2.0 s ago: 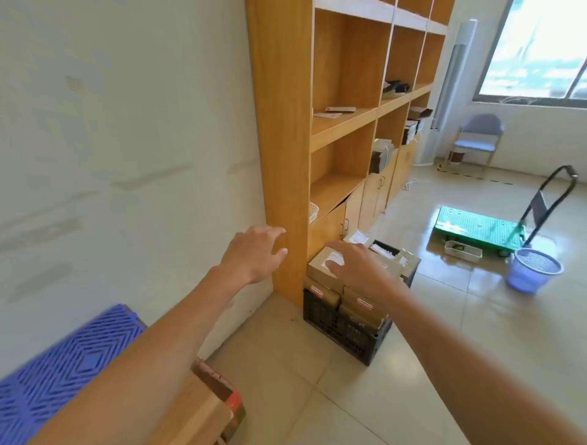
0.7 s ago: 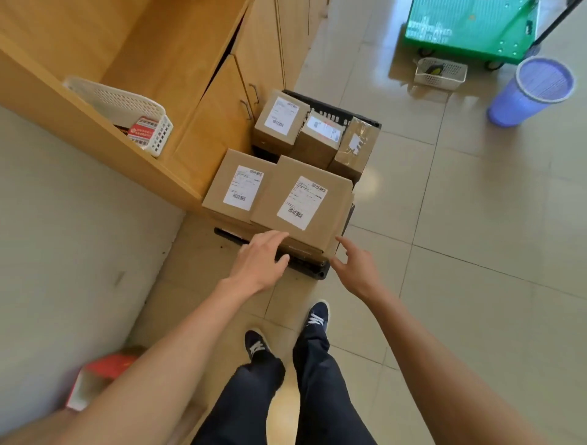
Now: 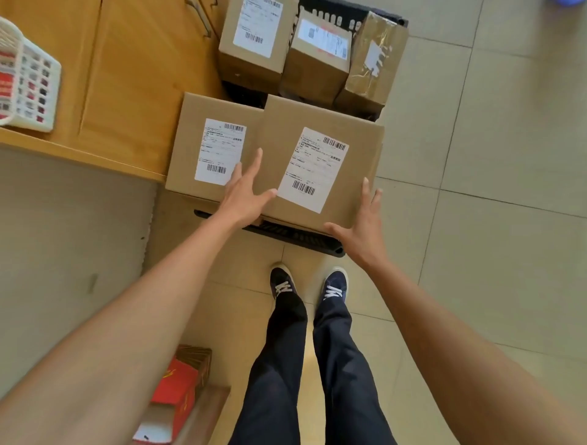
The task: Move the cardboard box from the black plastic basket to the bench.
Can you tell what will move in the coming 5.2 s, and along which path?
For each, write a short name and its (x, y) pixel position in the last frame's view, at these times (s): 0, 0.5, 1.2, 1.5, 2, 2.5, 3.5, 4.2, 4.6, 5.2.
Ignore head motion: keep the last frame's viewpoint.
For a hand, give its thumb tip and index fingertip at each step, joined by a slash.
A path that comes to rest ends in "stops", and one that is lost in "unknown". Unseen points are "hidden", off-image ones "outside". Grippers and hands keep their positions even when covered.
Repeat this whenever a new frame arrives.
cardboard box with white shipping label: (316, 167) (310, 167) (117, 277) outside outside outside outside outside outside outside
left hand: (277, 190)/(258, 147) (275, 213)/(256, 164) (106, 408)/outside outside outside outside outside outside outside outside
right hand: (325, 225)/(368, 180) (323, 233)/(357, 177) (185, 401)/(171, 284) outside outside outside outside outside outside outside

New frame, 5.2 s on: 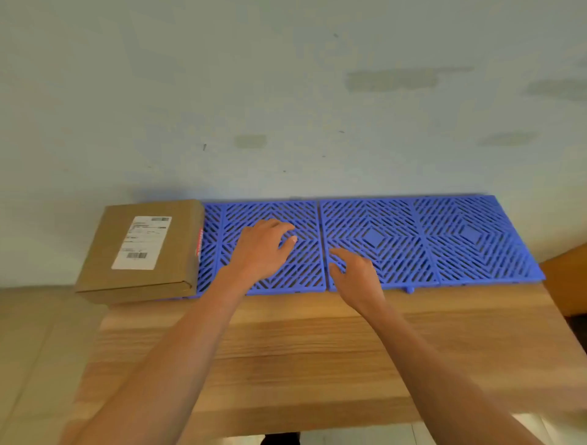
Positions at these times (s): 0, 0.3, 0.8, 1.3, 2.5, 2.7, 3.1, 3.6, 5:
left hand: (294, 237)/(292, 227) (487, 287)/(474, 267) outside outside outside outside outside outside outside
right hand: (331, 264)/(331, 250) (522, 324)/(516, 302) outside outside outside outside outside outside outside

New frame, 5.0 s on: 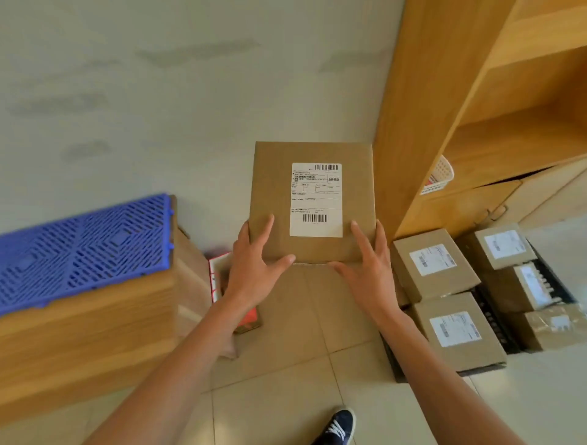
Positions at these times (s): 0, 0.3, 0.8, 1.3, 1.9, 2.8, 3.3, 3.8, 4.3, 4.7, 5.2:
cardboard box with white label and red sticker: (314, 201) (168, 216) outside outside outside outside outside outside outside outside hidden
left hand: (293, 254)/(270, 211) (133, 289)/(83, 252) outside outside outside outside outside outside outside outside (164, 375)/(196, 343)
right hand: (331, 264)/(356, 221) (176, 281)/(186, 230) outside outside outside outside outside outside outside outside (186, 440)/(215, 411)

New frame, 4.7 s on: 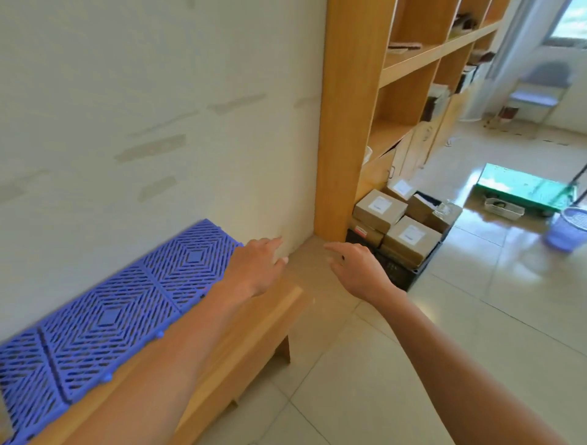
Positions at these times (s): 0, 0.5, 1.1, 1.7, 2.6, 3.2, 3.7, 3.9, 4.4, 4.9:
cardboard box with white shipping label: (380, 209) (380, 209) (380, 209) (380, 209) (383, 207) (384, 212) (392, 210) (392, 204) (366, 185) (316, 208)
left hand: (286, 254)/(283, 234) (368, 217)/(366, 205) (407, 189)/(406, 183) (409, 178)/(406, 174) (375, 203)/(371, 199) (372, 206)/(365, 200) (383, 210)/(373, 201) (384, 208)/(372, 199) (368, 198)/(352, 189) (328, 232)/(306, 227)
right hand: (332, 258)/(326, 243) (401, 221)/(400, 213) (435, 199)/(433, 196) (434, 192)/(432, 188) (392, 211)/(405, 208) (394, 219)/(404, 210) (409, 216)/(412, 207) (413, 208)/(412, 199) (393, 187)/(385, 175) (346, 212)/(334, 187)

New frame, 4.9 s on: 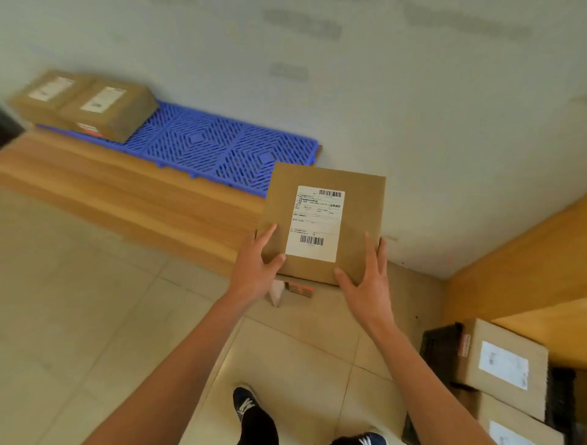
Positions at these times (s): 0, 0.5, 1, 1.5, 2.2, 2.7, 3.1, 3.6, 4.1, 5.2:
cardboard box with white shipping label: (319, 223) (181, 183) (150, 131) (151, 111) (160, 118) (163, 119) (160, 120) stops
left hand: (284, 255)/(276, 223) (137, 219)/(121, 188) (114, 159)/(97, 134) (113, 126)/(104, 110) (113, 119)/(120, 111) (117, 130)/(125, 119) (117, 125)/(124, 118) (155, 127)/(167, 120) (221, 195)/(240, 182) (520, 416)/(540, 413)
right hand: (338, 269)/(369, 232) (182, 246)/(202, 189) (161, 176)/(172, 127) (152, 144)/(166, 105) (146, 141)/(164, 115) (147, 141)/(165, 116) (148, 135)/(165, 122) (179, 138)/(189, 132) (238, 227)/(254, 217) outside

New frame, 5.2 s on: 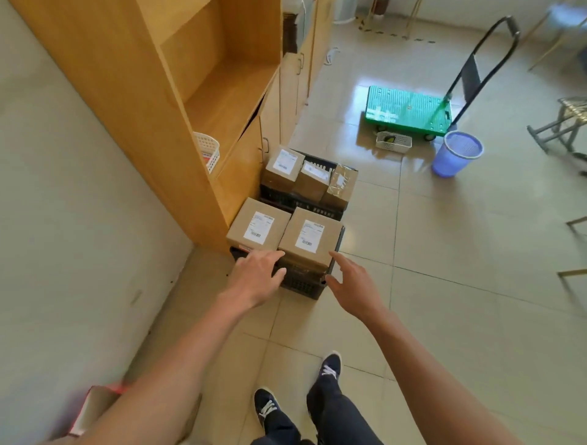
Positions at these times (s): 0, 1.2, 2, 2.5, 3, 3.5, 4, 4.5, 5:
cardboard box with white shipping label: (310, 239) (310, 239) (318, 237) (302, 202) (214, 216) outside outside outside outside
left hand: (285, 267)/(283, 251) (298, 235)/(295, 223) (302, 234)/(299, 221) (300, 214)/(284, 193) (229, 252)/(190, 235) outside outside outside outside
right hand: (327, 276)/(330, 251) (331, 252)/(341, 237) (324, 242)/(340, 228) (325, 209)/(332, 183) (256, 221)/(248, 182) outside outside outside outside

